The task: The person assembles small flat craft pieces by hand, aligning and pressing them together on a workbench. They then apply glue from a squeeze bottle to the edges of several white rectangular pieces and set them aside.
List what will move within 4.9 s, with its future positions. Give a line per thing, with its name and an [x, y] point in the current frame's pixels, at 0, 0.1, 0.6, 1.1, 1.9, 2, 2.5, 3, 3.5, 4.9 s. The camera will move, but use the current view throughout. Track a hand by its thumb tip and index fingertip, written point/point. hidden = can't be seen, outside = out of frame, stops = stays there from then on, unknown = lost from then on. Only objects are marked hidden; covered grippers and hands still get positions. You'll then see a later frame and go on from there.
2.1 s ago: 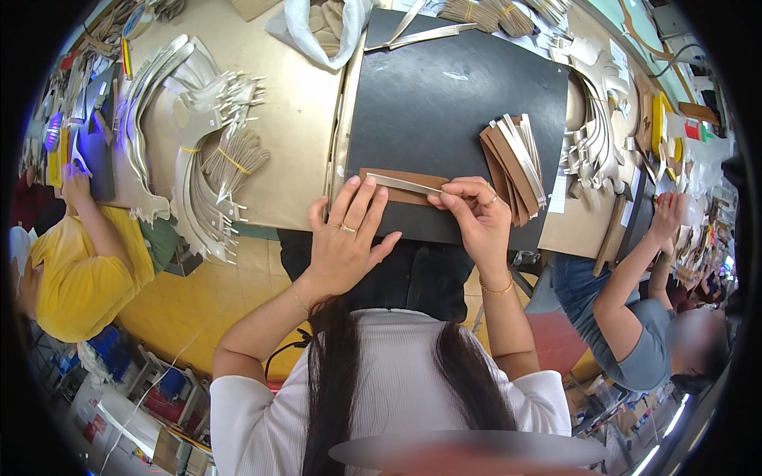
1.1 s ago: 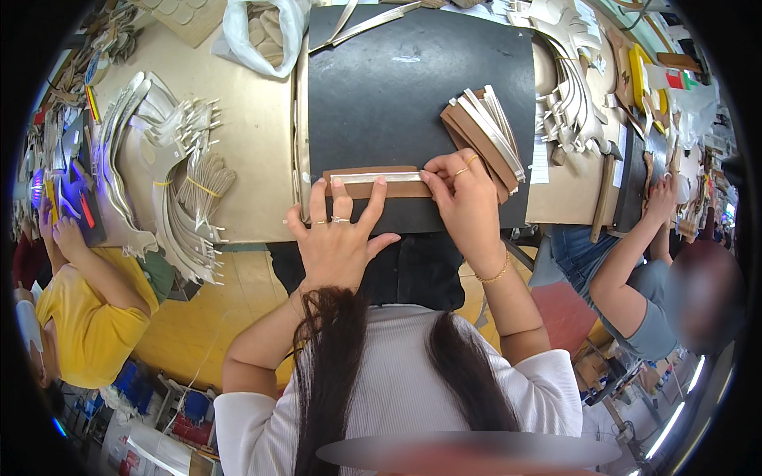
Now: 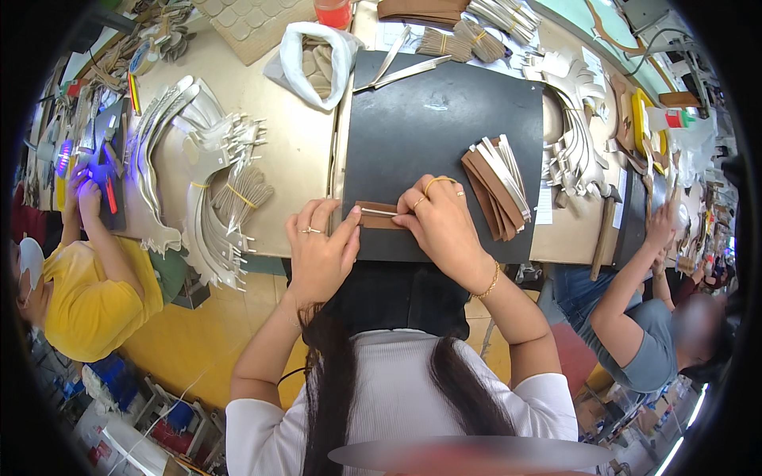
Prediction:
silver strip: [387, 214] [389, 221] [499, 168] hidden hidden hidden hidden hidden hidden hidden
brown leather piece: [385, 223] [386, 229] [488, 181] hidden hidden hidden hidden hidden hidden hidden
silver strip: [391, 55] [391, 55] [391, 55] [382, 71] [408, 197] [410, 216] [406, 220] stops
left hand: [350, 232]/[357, 210] [350, 232]/[357, 209] [367, 242]/[368, 211] [409, 264]/[407, 230] [406, 269]/[407, 235] [404, 268]/[405, 235] [400, 265]/[388, 227] stops
right hand: [400, 218]/[406, 210] [400, 223]/[408, 215] [511, 187]/[523, 176] [404, 68]/[390, 63] [426, 198]/[441, 189] [421, 219]/[431, 213] [415, 223]/[426, 220] stops

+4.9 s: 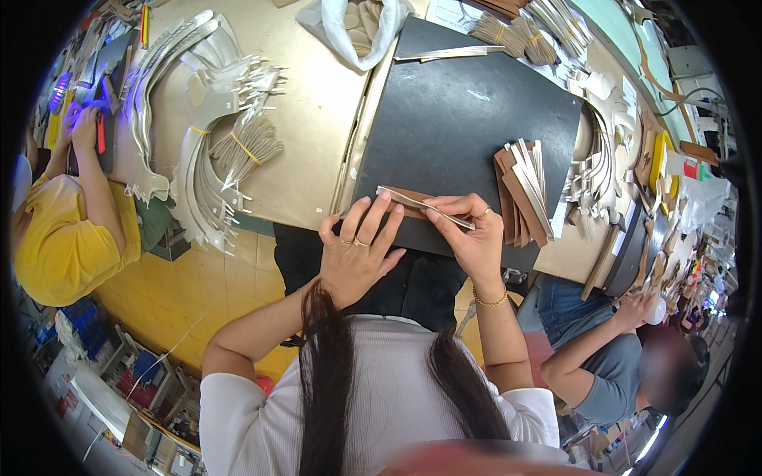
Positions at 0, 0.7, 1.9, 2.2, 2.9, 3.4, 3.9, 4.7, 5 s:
silver strip: [424, 207] [417, 207] [411, 203] [412, 198] [525, 184] hidden hidden hidden hidden
brown leather piece: [414, 205] [420, 214] [415, 215] [420, 212] [517, 191] hidden hidden hidden hidden
left hand: [396, 250]/[400, 208] [392, 253]/[401, 201] [401, 246]/[440, 212] [393, 249]/[415, 200] [434, 214]/[421, 148] [433, 207]/[425, 152] [450, 95]/[451, 59] [461, 21]/[467, 2] [458, 19]/[465, 4]
right hand: [431, 213]/[439, 213] [457, 223]/[463, 213] [457, 214]/[465, 209] [456, 231]/[460, 208] [528, 214]/[543, 209] outside [482, 3]/[483, 5] outside outside

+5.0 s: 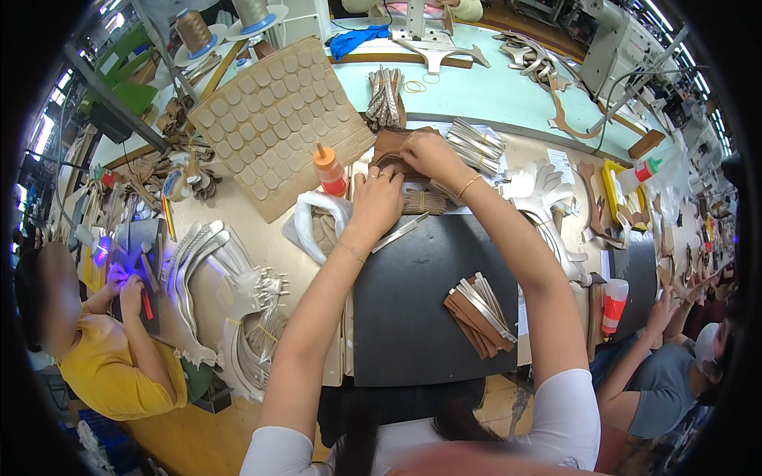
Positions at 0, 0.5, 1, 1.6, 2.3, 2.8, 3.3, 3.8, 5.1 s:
silver strip: [404, 230] [404, 230] [404, 230] [404, 230] [404, 230] [404, 268] [403, 305] [444, 303] [400, 335]
silver strip: [393, 237] [393, 237] [393, 237] [393, 237] [393, 237] [397, 273] [401, 308] [387, 307] [388, 279]
brown leather piece: [399, 151] [398, 243] [400, 354] [403, 368] [396, 337] stops
brown leather piece: hidden [395, 249] [392, 373] [399, 380] [390, 374] [399, 372] stops
left hand: [397, 192]/[398, 175] [359, 223]/[399, 247] [391, 351]/[396, 348] [382, 353]/[386, 360] [374, 347]/[366, 333] [399, 373]/[390, 348] [378, 357]/[361, 330] [341, 293]/[344, 287] [393, 372]/[385, 347]
right hand: [403, 154]/[405, 150] [433, 254]/[430, 247] [405, 362]/[403, 348] [438, 361]/[441, 359] [387, 275]/[384, 264] [402, 234]/[394, 225] [441, 324]/[439, 317] [473, 318]/[472, 310] [427, 335]/[433, 333]

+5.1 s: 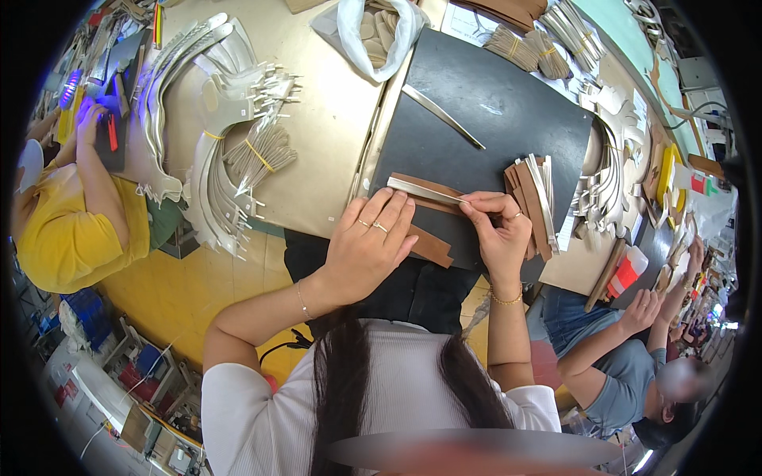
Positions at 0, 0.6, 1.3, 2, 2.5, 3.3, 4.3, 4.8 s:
silver strip: [425, 193] [425, 191] [425, 191] [427, 191] [422, 189] [424, 185] [535, 192] [535, 192]
silver strip: [444, 115] [444, 115] [444, 115] [444, 115] [444, 115] [444, 115] [441, 117] [446, 199]
brown leather piece: [426, 198] [426, 198] [426, 198] [432, 202] [425, 200] [424, 197] [524, 196] [524, 196]
brown leather piece: [423, 243] [423, 243] [423, 243] [423, 243] [423, 243] [415, 239] [423, 222] [423, 222]
left hand: [408, 238]/[410, 203] [409, 240]/[414, 207] [414, 245]/[412, 204] [420, 239]/[423, 188] [439, 248]/[448, 193] [414, 272]/[417, 227] [608, 305]/[659, 405] [608, 319]/[643, 444]
right hand: [464, 204]/[472, 205] [463, 203]/[471, 204] [461, 204]/[468, 204] [470, 199]/[476, 202] [470, 197]/[478, 198] [464, 207]/[473, 201] [445, 125]/[451, 119] [447, 205]/[451, 199]

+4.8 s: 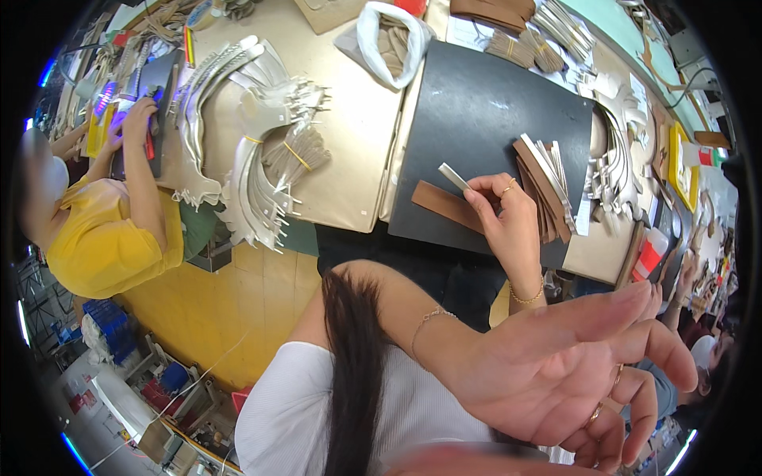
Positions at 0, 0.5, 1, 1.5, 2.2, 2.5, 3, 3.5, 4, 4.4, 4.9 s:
stack of brown and silver pieces: [544, 186] [544, 186] [544, 186] [544, 186] [544, 186] [544, 186] [544, 186] [544, 186] [544, 186] [544, 186] [527, 174]
silver strip: [467, 187] [451, 201] [454, 197] [447, 198] [443, 197] [447, 201] [448, 203] [445, 201] [449, 200] [465, 195] [527, 167]
brown leather piece: [450, 207] [450, 207] [450, 207] [450, 207] [450, 207] [450, 207] [455, 212] [451, 210] [455, 211] [473, 202] [532, 184]
left hand: [618, 236]/[689, 374] [450, 259]/[451, 232] [434, 249]/[437, 207] [432, 252]/[434, 207] [431, 251]/[434, 207] [430, 252]/[436, 201] [427, 253]/[440, 195] [435, 255]/[469, 212] [416, 252]/[416, 190] [436, 249]/[417, 184] [511, 162]/[511, 164]
right hand: [468, 193]/[471, 188] [456, 204]/[463, 202] [456, 197]/[462, 197] [451, 198]/[457, 200] [450, 198]/[456, 199] [476, 218]/[482, 214] [486, 216]/[490, 220] [484, 218]/[490, 217] [482, 236]/[490, 221] [477, 220]/[488, 215] [532, 181]/[570, 160]

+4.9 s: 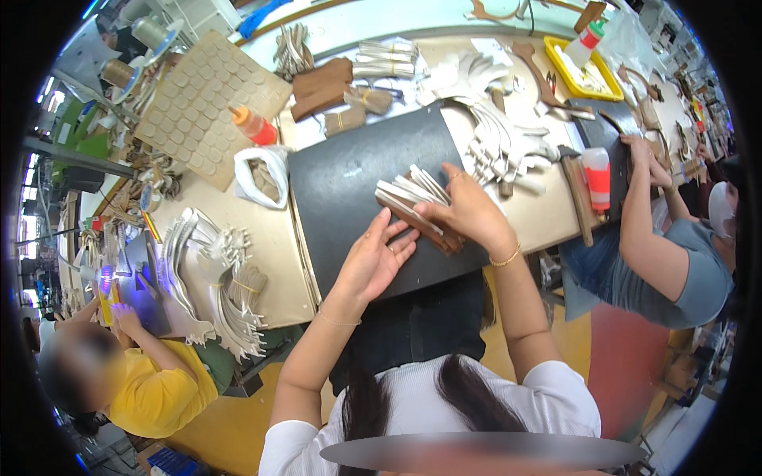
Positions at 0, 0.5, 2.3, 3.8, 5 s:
stack of brown and silver pieces: [417, 205] [391, 205] [364, 222] [389, 286] [372, 235]
yellow rubber band: hidden hidden hidden [379, 229] [363, 241]
left hand: [381, 210]/[397, 207] [374, 213]/[396, 207] [393, 249]/[381, 208] [403, 310]/[405, 293] [380, 256]/[354, 229]
right hand: [415, 211]/[449, 165] [397, 237]/[410, 195] [380, 241]/[378, 184] [376, 283]/[353, 218] [364, 262]/[367, 179]

